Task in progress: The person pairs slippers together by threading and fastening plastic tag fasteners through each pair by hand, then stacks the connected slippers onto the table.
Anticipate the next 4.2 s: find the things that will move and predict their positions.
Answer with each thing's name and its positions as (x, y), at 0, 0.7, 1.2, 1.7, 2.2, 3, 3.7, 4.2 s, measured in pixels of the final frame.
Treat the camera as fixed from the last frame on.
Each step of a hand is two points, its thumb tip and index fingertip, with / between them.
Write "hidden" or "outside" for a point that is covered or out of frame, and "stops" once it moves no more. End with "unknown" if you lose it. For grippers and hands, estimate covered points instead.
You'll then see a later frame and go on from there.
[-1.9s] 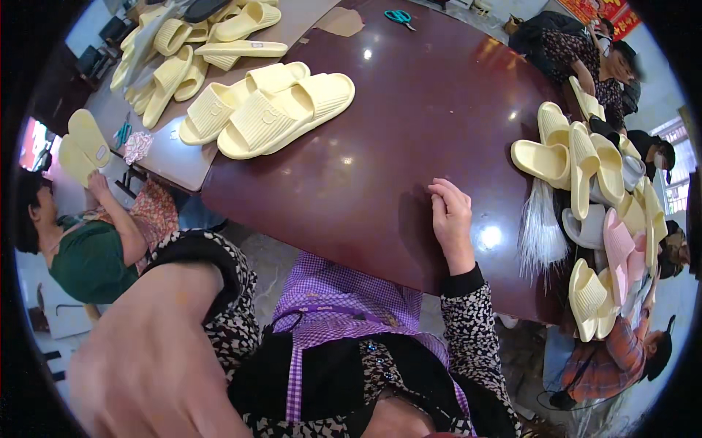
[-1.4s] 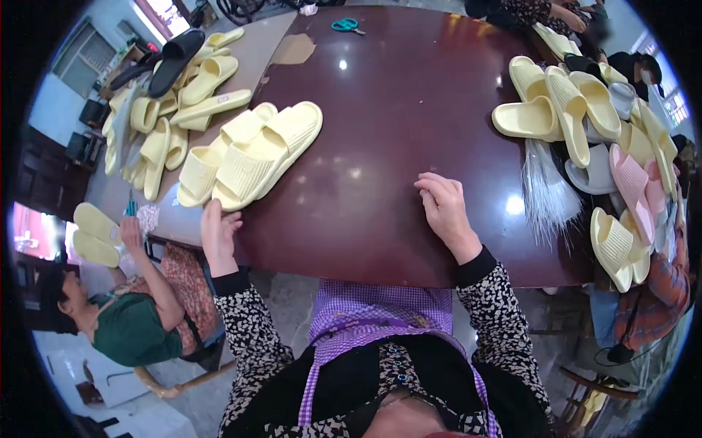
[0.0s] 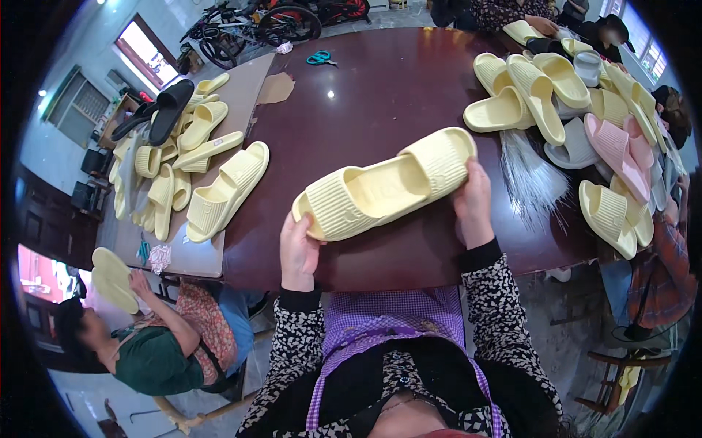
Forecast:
yellow slide slipper (left foot): (356, 199) (335, 195) stops
yellow slide slipper (right foot): (422, 170) (410, 180) stops
left hand: (309, 214)/(313, 200) (303, 126)/(306, 121) (328, 159)/(329, 149) (340, 170)/(341, 156) (348, 169)/(344, 156) stops
right hand: (472, 158)/(458, 153) (442, 117)/(442, 109) (486, 195)/(488, 188) (518, 156)/(524, 143) (532, 162)/(537, 159) (544, 152)/(547, 150) (559, 154)/(559, 150) (570, 150)/(572, 144)

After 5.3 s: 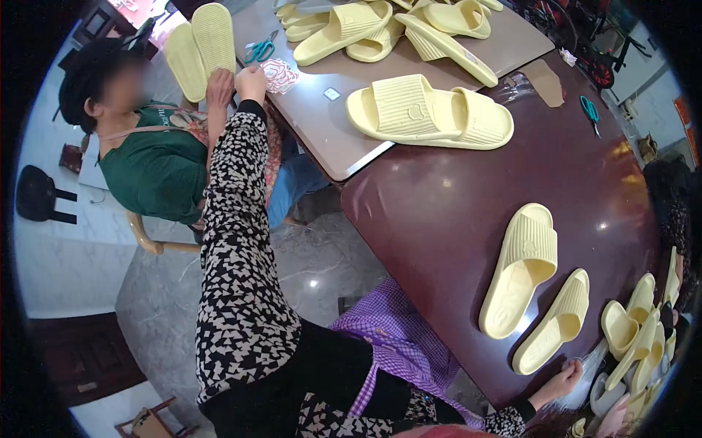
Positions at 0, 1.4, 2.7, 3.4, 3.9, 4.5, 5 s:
left hand: (259, 68)/(256, 69) (276, 65)/(269, 67) (569, 344)/(584, 341) (566, 302)/(574, 298) stops
right hand: (575, 365)/(575, 360) (575, 362)/(576, 358) (607, 345)/(612, 336) (583, 350)/(589, 345) (588, 355)/(593, 350) (589, 362)/(590, 362) (598, 366)/(599, 361)

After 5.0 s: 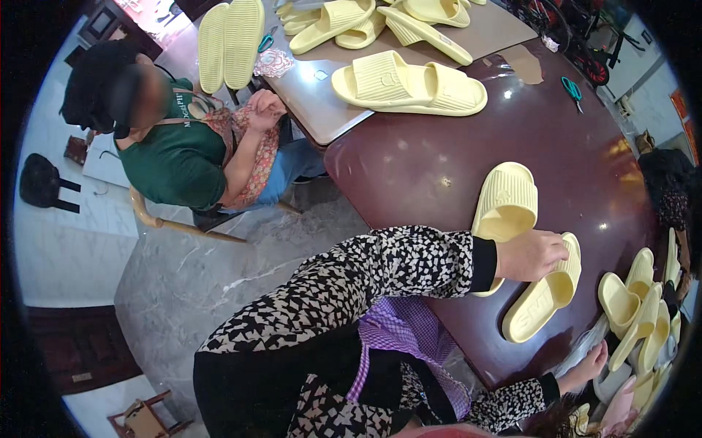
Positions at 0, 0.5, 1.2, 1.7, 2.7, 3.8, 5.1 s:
clear plastic tag fastener: hidden hidden hidden hidden (549, 363) (515, 286) (524, 241)
left hand: (554, 265)/(562, 259) (556, 266)/(563, 259) (542, 240)/(549, 240) (542, 235)/(548, 233) (543, 346)/(559, 347) (473, 272)/(478, 274) (496, 258)/(497, 255)
right hand: (602, 344)/(603, 341) (606, 357)/(609, 351) (609, 358)/(615, 355) (582, 378)/(586, 380) (528, 390)/(536, 389) (553, 362)/(561, 356) (534, 281)/(535, 282)

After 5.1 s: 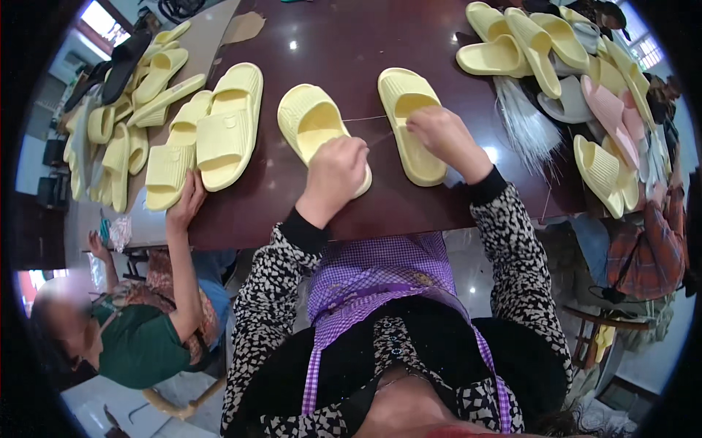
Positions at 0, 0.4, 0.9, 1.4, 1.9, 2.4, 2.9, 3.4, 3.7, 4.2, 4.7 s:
yellow slide slipper (right foot): (412, 126) (412, 126) (412, 126) (412, 126) (412, 126) (412, 126) (412, 126) (406, 134) (406, 146) (414, 152) (417, 154)
clear plastic tag fastener: (367, 118) (406, 165) (406, 185) (405, 192) (385, 123) (381, 117) (379, 126) (407, 64) (404, 62) stops
left hand: (364, 152)/(362, 150) (377, 182)/(376, 179) (379, 200)/(380, 198) (375, 204)/(375, 201) (363, 136)/(360, 136) (360, 123)/(357, 125) (357, 127)/(355, 127) (364, 129)/(363, 129) (362, 135)/(363, 133) (364, 127)/(363, 127) (379, 126)/(378, 126)
right hand: (413, 128)/(415, 127) (441, 150)/(441, 145) (441, 175)/(441, 173) (437, 185)/(441, 185) (416, 120)/(415, 118) (436, 71)/(437, 72) (412, 77)/(419, 80) (408, 57)/(406, 61) (405, 69)/(403, 73) (411, 69)/(409, 70) (409, 84)/(406, 85)

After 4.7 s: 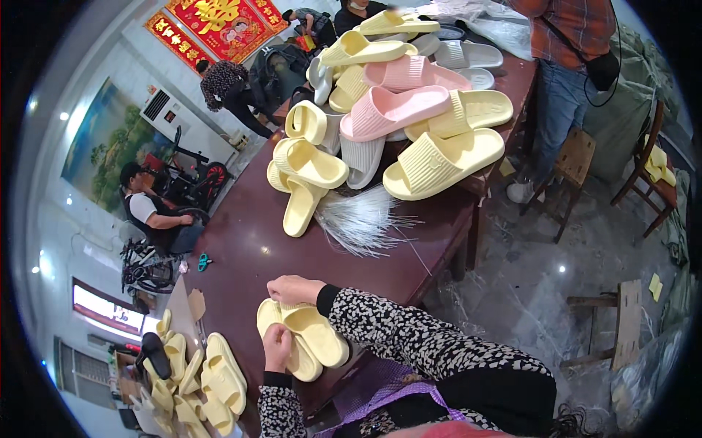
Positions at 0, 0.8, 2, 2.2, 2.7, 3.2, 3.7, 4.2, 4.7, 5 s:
yellow slide slipper (right foot): (314, 332) (319, 336) (322, 332) (329, 331) (325, 335) (322, 341) stops
clear plastic tag fastener: (261, 285) (262, 290) (263, 288) (262, 289) (261, 291) (260, 293) (271, 299) (264, 287) (263, 308) (266, 308)
left hand: (287, 331)/(287, 332) (282, 329)/(284, 330) (284, 326)/(284, 326) (292, 322)/(293, 323) (285, 329)/(286, 328) (260, 298)/(262, 291) (274, 305)/(278, 307) (267, 311)/(269, 309) (271, 315)/(274, 312) (273, 315)/(276, 313)

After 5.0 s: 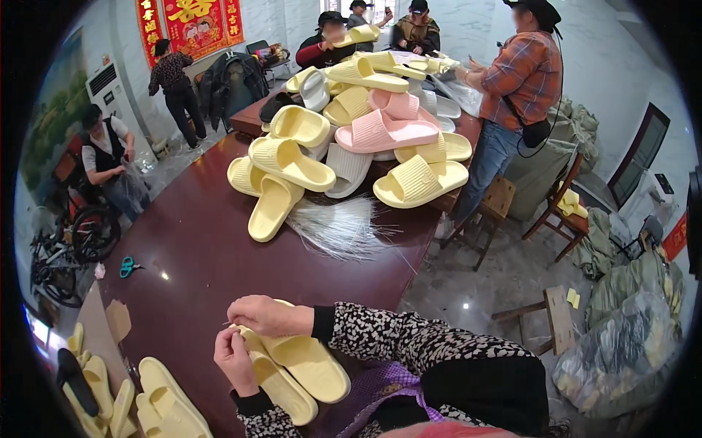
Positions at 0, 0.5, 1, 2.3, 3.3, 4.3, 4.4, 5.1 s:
clear plastic tag fastener: (228, 323) (233, 324) (233, 317) (237, 330) (239, 323) (232, 333) (232, 332) (251, 309)
left hand: (234, 334)/(237, 331) (236, 334)/(238, 331) (233, 325)/(235, 319) (233, 331)/(238, 329) (233, 326)/(237, 324) (234, 336)/(236, 333) (233, 336)/(235, 334) (206, 325)/(192, 306)
right hand: (237, 321)/(236, 318) (244, 323)/(241, 320) (243, 311)/(239, 311) (242, 332)/(240, 327) (249, 316)/(247, 317) (245, 331)/(245, 329) (244, 331)/(244, 330) (297, 306)/(291, 301)

